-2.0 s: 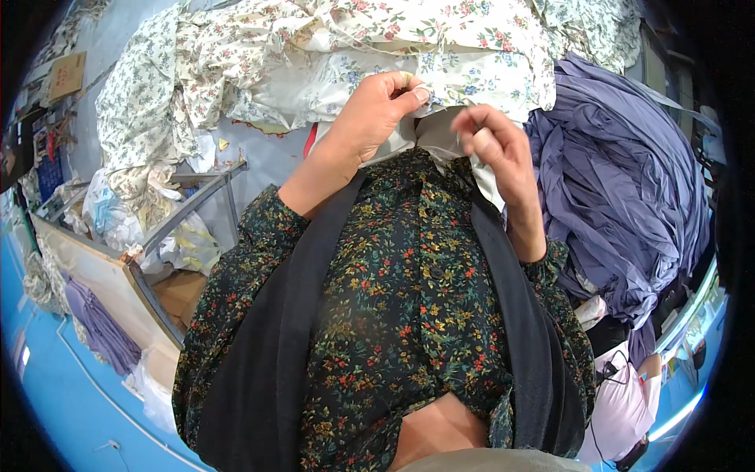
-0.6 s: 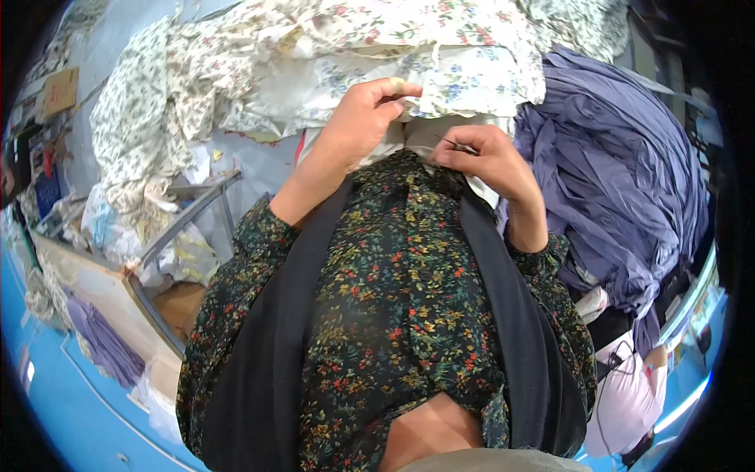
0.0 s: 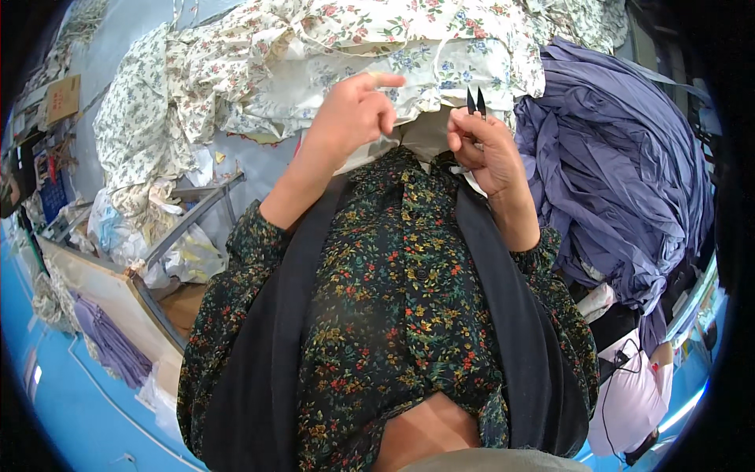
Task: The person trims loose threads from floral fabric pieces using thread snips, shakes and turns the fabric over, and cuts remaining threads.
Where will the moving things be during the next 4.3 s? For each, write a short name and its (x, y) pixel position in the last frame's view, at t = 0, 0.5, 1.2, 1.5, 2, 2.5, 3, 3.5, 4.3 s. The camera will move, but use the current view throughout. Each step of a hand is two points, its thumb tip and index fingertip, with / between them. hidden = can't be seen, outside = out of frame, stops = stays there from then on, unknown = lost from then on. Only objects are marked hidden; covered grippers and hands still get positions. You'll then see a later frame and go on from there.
white floral fabric with ties: (401, 53) (397, 56) (388, 29) stops
black thread snips: (477, 106) (453, 111) (464, 100) (491, 70) (467, 101) (458, 92) (456, 105) (443, 107) (462, 108)
left hand: (386, 106)/(409, 90) (403, 154)/(412, 165) (427, 87)/(415, 75) (419, 92)/(410, 78) (402, 79)/(406, 70) (418, 104)/(413, 108) (414, 92)/(420, 93) (415, 92)/(422, 92) (405, 78)/(405, 92)
right hand: (460, 110)/(454, 126) (432, 129)/(424, 132) (439, 106)/(435, 110) (467, 88)/(462, 85) (440, 115)/(437, 108) (438, 102)/(438, 101) (464, 98)/(456, 98) (448, 104)/(449, 108) (445, 111)/(439, 114)

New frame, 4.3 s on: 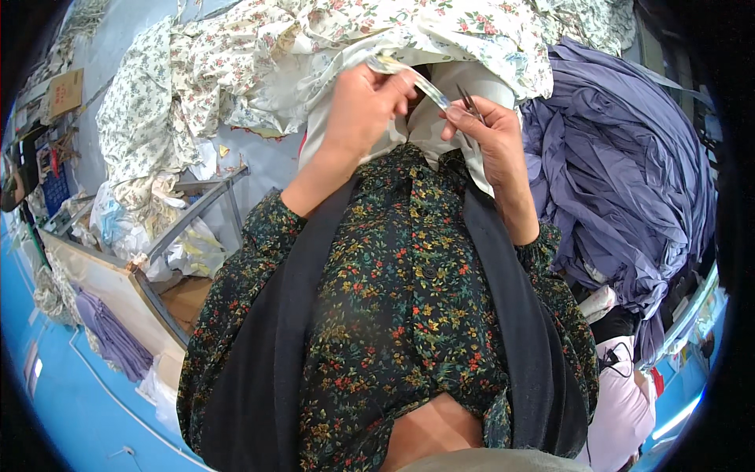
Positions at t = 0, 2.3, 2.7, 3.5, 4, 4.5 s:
white floral fabric with ties: (395, 28) outside (381, 31) (370, 40) (377, 39) (378, 39)
black thread snips: (471, 107) hidden (603, 86) (455, 148) (444, 84) (427, 69)
left hand: (414, 75)/(413, 89) (90, 60)/(89, 50) (252, 108)/(244, 104) (383, 72)/(388, 97) (389, 83)/(397, 90) (392, 81)/(397, 87)

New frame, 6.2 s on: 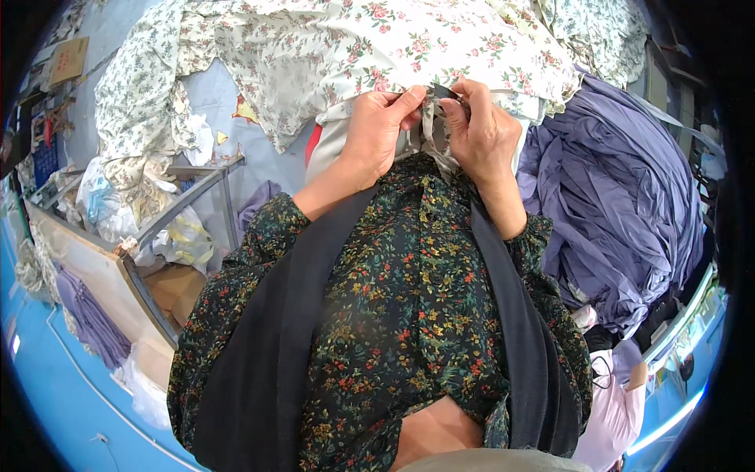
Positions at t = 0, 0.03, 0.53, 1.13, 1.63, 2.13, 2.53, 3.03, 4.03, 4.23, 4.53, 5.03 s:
white floral fabric with ties: (407, 45) (407, 45) (407, 49) (407, 53) (412, 53) (413, 53) (412, 54) (415, 59) (414, 48) (417, 46) (416, 43) (401, 39)
black thread snips: (449, 96) (449, 96) (459, 106) (496, 103) (455, 114) (470, 109) (466, 111) (499, 108) (474, 127) (477, 127) (473, 136) (464, 92)
left hand: (423, 89)/(425, 102) (423, 89)/(424, 102) (428, 97)/(427, 115) (435, 104)/(431, 122) (432, 101)/(438, 115) (436, 105)/(441, 118) (439, 114)/(427, 125) (441, 123)/(425, 134) (419, 91)/(416, 78) (427, 103)/(425, 90) (410, 110)/(409, 102) (414, 78)/(414, 77)
right hand: (445, 98)/(460, 89) (446, 98)/(460, 89) (446, 108)/(445, 107) (479, 110)/(473, 119) (459, 119)/(464, 114) (473, 111)/(467, 116) (456, 119)/(451, 122) (486, 124)/(476, 121) (456, 144)/(454, 134) (462, 145)/(460, 137) (464, 153)/(454, 146) (463, 91)/(466, 81)

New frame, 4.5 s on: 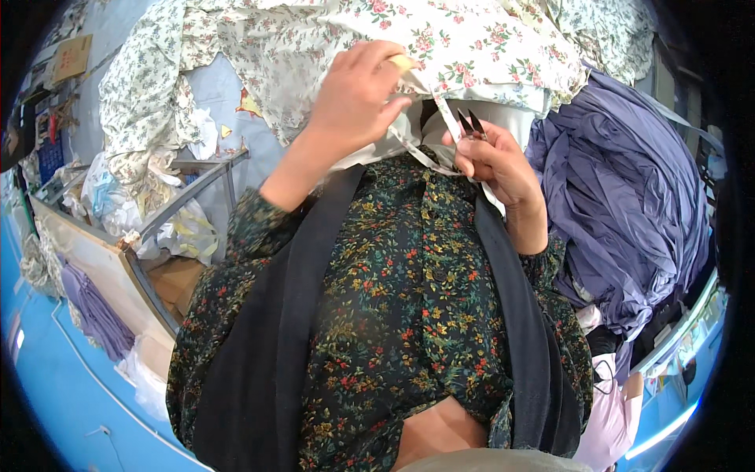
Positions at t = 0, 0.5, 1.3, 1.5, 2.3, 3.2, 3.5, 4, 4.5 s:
white floral fabric with ties: (413, 33) (398, 30) (391, 30) (395, 30) (400, 33) (401, 35) (404, 33) stops
black thread snips: (473, 127) (463, 83) (467, 71) (475, 76) (439, 87) (513, 86) (483, 91) (479, 91) (486, 81)
left hand: (408, 102)/(407, 93) (411, 69)/(412, 69) (419, 80)/(416, 73) (422, 86)/(421, 76) (419, 78)/(427, 88) (440, 86)/(441, 83) (442, 86)/(440, 83) (441, 84)/(441, 80) (448, 89)/(446, 81)
right hand: (464, 145)/(454, 138) (461, 82)/(465, 71) (467, 77)/(465, 79) (465, 76)/(447, 85) (446, 90)/(444, 76) (490, 98)/(484, 94) (477, 93)/(487, 83) (470, 94)/(484, 85) (488, 87)/(492, 80)

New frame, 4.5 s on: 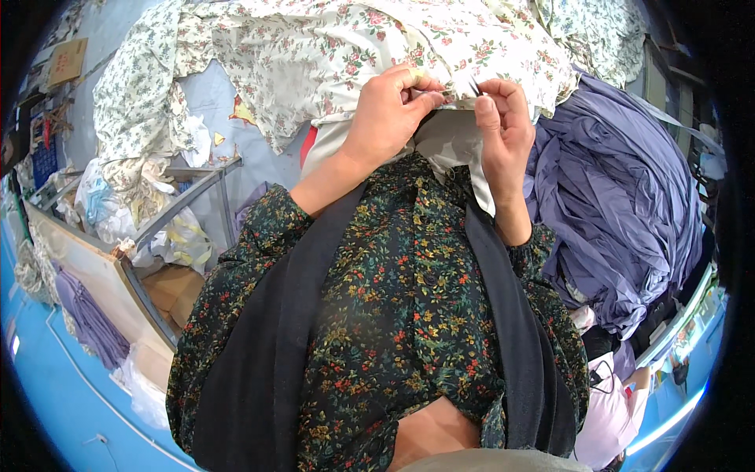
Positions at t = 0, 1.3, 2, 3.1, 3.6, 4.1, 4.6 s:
white floral fabric with ties: (401, 41) (406, 43) (416, 59) (429, 42) (429, 52) stops
black thread snips: (479, 91) (503, 97) (478, 132) (492, 152) (488, 145) (486, 126) (501, 129)
left hand: (441, 99)/(440, 91) (444, 102)/(439, 88) (416, 117)/(416, 136) (411, 79)/(410, 36) (457, 139)/(458, 130) (453, 141)/(446, 145) (459, 140)/(454, 140)
right hand: (481, 97)/(485, 90) (501, 100)/(492, 106) (476, 124)/(477, 118) (472, 156)/(469, 153) (477, 153)/(470, 160) (476, 137)/(472, 140) (490, 137)/(478, 139)

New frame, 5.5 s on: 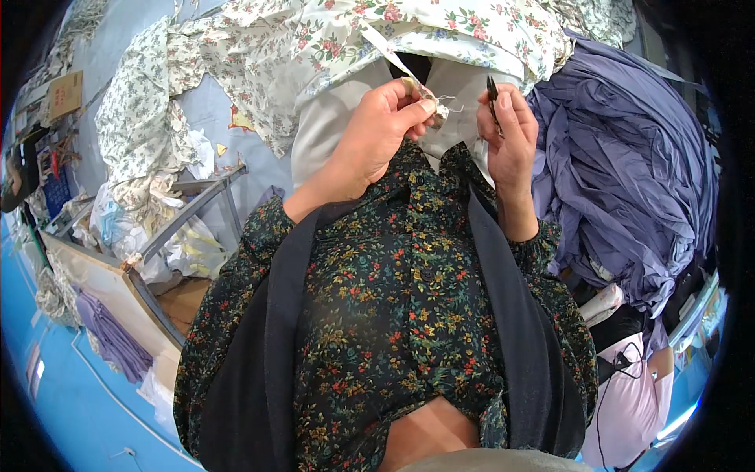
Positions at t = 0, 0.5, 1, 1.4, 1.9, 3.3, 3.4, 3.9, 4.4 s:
black thread snips: (494, 103) (520, 79) (470, 97) (493, 85) (454, 105) (467, 103) (469, 102) (466, 103) (474, 99)
right hand: (497, 96)/(481, 98) (495, 90)/(488, 88) (457, 107)/(454, 105) (495, 91)/(482, 96) (460, 107)/(462, 108) (455, 114)/(448, 112) (457, 113)/(450, 113) (455, 110)/(454, 102) (467, 115)/(462, 109)

